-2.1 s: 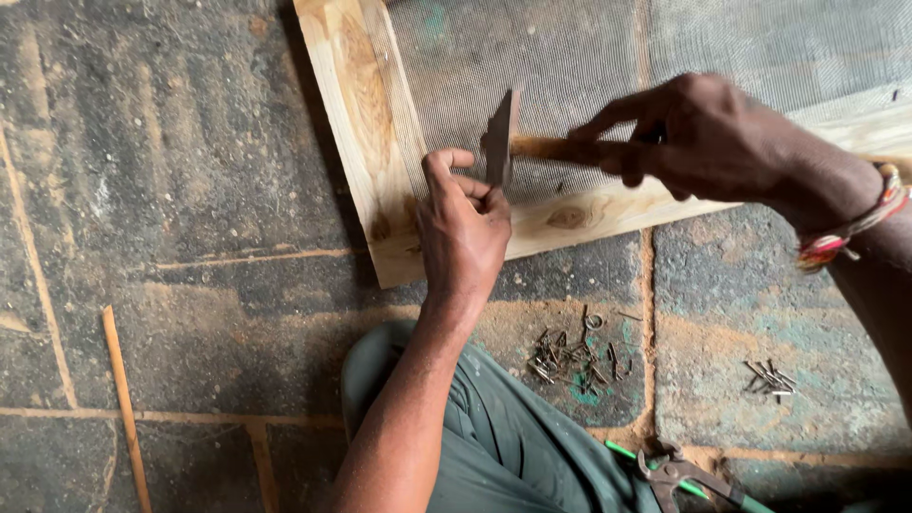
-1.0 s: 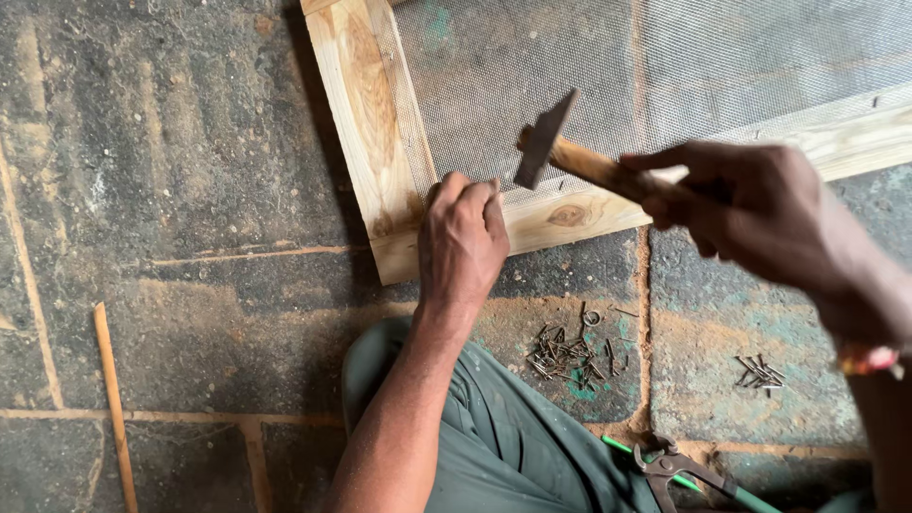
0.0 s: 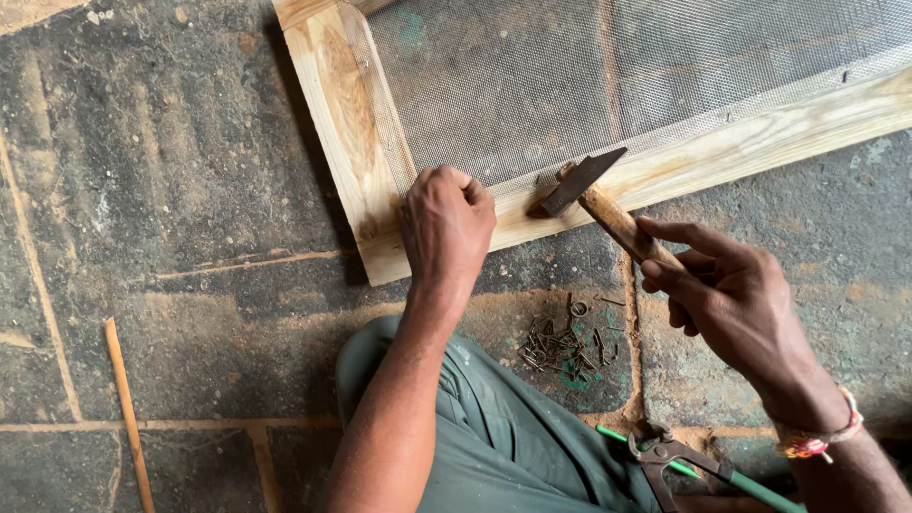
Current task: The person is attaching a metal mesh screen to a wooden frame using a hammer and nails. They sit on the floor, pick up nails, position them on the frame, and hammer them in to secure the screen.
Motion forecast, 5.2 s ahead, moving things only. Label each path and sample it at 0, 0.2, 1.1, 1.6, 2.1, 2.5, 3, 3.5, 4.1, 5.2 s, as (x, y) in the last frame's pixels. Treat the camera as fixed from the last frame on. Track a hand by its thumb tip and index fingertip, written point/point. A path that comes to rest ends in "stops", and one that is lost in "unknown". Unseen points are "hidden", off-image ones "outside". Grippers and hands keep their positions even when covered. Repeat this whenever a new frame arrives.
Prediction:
wooden-handled hammer: (621, 228) (623, 229) (626, 229) (613, 228) (544, 216) (538, 219) (562, 225) (521, 212) (527, 208) (542, 160)
small metal nail: (479, 185) (477, 184) (479, 190) (478, 195) (466, 201) hidden hidden hidden hidden hidden
left hand: (475, 193)/(471, 199) (474, 190)/(469, 196) (476, 195)/(472, 191) (481, 200)/(474, 195) (466, 200)/(470, 195) (463, 199)/(466, 193) (387, 166)/(354, 144) (359, 135)/(288, 106) stops
right hand: (651, 263)/(645, 229) (648, 267)/(644, 232) (643, 268)/(643, 233) (634, 271)/(633, 227) (557, 247)/(540, 209) (552, 247)/(536, 212) (574, 251)/(566, 212) (552, 234)/(533, 206) (552, 235)/(532, 204) (566, 184)/(554, 152)

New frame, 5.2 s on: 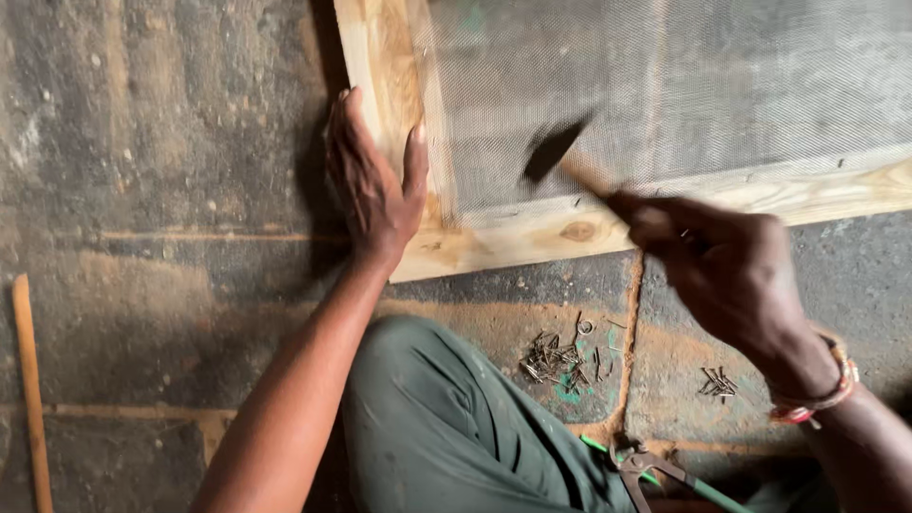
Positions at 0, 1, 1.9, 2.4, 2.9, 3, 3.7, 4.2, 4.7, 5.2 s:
wooden-handled hammer: (620, 202) (600, 255) (698, 323) (824, 411) (820, 415) (820, 414) (811, 412) (792, 396) (799, 385) (592, 206)
left hand: (418, 133)/(350, 89) (415, 135)/(347, 94) (421, 135)/(349, 96) (557, 343)/(553, 334) (561, 356)/(565, 344) (560, 354)/(568, 342) (569, 358)/(572, 359) (487, 222)/(486, 212) (484, 217)/(486, 208) (482, 211)/(468, 176)
right hand: (641, 230)/(633, 198) (615, 279)/(608, 257) (697, 355)/(709, 321) (816, 433)/(834, 404) (803, 430)/(829, 408) (803, 429)/(829, 408) (792, 423)/(822, 399) (780, 408)/(786, 390) (788, 396)/(764, 404) (614, 244)/(600, 203)

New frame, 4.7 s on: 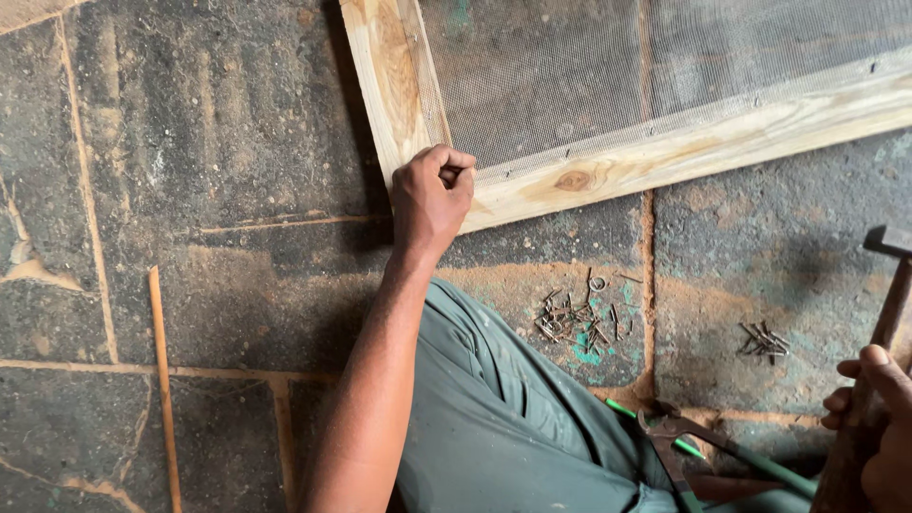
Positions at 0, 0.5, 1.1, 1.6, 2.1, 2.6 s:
wooden-handled hammer: (886, 342) (551, 137) (531, 130) (551, 119) (548, 164) (534, 205)
left hand: (468, 170)/(468, 162) (466, 165)/(445, 133) (466, 165)/(437, 138) (465, 169)/(460, 156) (466, 176)/(462, 173) (460, 176)/(458, 171)
right hand: (868, 353)/(845, 370) (574, 169)/(561, 133) (556, 137)/(533, 111) (571, 136)/(551, 108) (563, 199)/(555, 157) (542, 225)/(529, 183)

